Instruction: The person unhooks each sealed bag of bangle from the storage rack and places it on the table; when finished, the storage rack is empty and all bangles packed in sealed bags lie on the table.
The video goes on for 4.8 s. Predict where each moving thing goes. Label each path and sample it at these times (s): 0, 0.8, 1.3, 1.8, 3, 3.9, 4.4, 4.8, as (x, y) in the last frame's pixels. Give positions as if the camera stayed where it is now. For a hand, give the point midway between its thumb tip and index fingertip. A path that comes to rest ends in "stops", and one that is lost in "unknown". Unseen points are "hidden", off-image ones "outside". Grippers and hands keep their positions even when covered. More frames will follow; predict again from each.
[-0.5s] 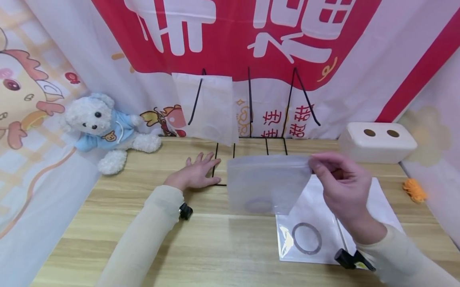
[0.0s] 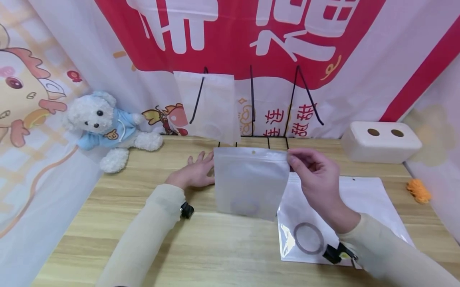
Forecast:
clear sealed bag with gray bangle: (249, 183) (248, 201) (248, 208) (246, 213) stops
right hand: (286, 155) (270, 160) (266, 167) (265, 172) (268, 168) (282, 151) unknown

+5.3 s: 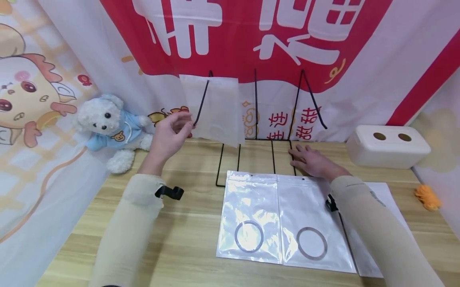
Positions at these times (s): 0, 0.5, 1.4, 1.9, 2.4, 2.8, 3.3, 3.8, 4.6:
clear sealed bag with white bangle: (213, 110) (213, 110) (213, 109) (212, 109) (213, 111) (209, 110) (212, 111) (209, 115) (203, 133)
left hand: (190, 119) (180, 90) (181, 83) (178, 84) (179, 88) (178, 87) (179, 87) (176, 90) (169, 102)

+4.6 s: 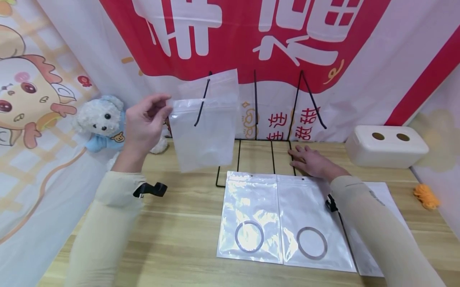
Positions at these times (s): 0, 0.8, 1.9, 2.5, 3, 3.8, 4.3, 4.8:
clear sealed bag with white bangle: (203, 134) (208, 134) (202, 148) (198, 156) (195, 153) (187, 183) (191, 195) (193, 203)
left hand: (169, 103) (172, 118) (160, 125) (153, 129) (149, 128) (154, 148) (169, 155) (175, 164)

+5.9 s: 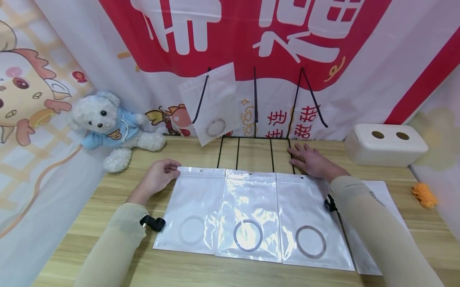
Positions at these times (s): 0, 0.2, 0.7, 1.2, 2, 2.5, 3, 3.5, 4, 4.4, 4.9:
clear sealed bag with brownish bangle: (211, 104) (211, 104) (211, 104) (211, 104) (211, 104) (211, 104) (211, 104) (212, 105) (211, 107) (211, 110) (209, 116)
left hand: (177, 169) (177, 169) (177, 168) (175, 161) (168, 117) (178, 98) (181, 93) (182, 90) (180, 91) (178, 94) (176, 99)

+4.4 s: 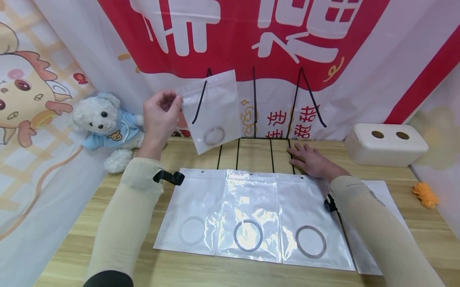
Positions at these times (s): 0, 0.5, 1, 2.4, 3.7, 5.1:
clear sealed bag with brownish bangle: (210, 111) (208, 116) (207, 121) (202, 137) (198, 150) (170, 161)
left hand: (178, 95) (175, 99) (172, 103) (164, 115) (157, 128) (121, 141)

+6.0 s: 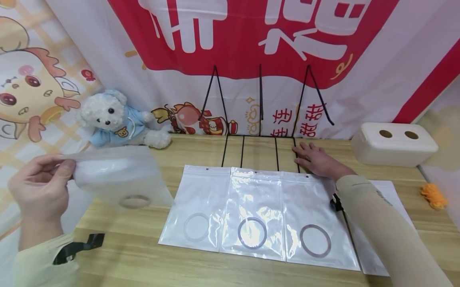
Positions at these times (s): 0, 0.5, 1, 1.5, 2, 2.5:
clear sealed bag with brownish bangle: (120, 177) (123, 185) (140, 192) (145, 199) (149, 203) (151, 202)
left hand: (69, 157) (83, 157) (116, 157) (127, 164) (132, 168) (135, 167)

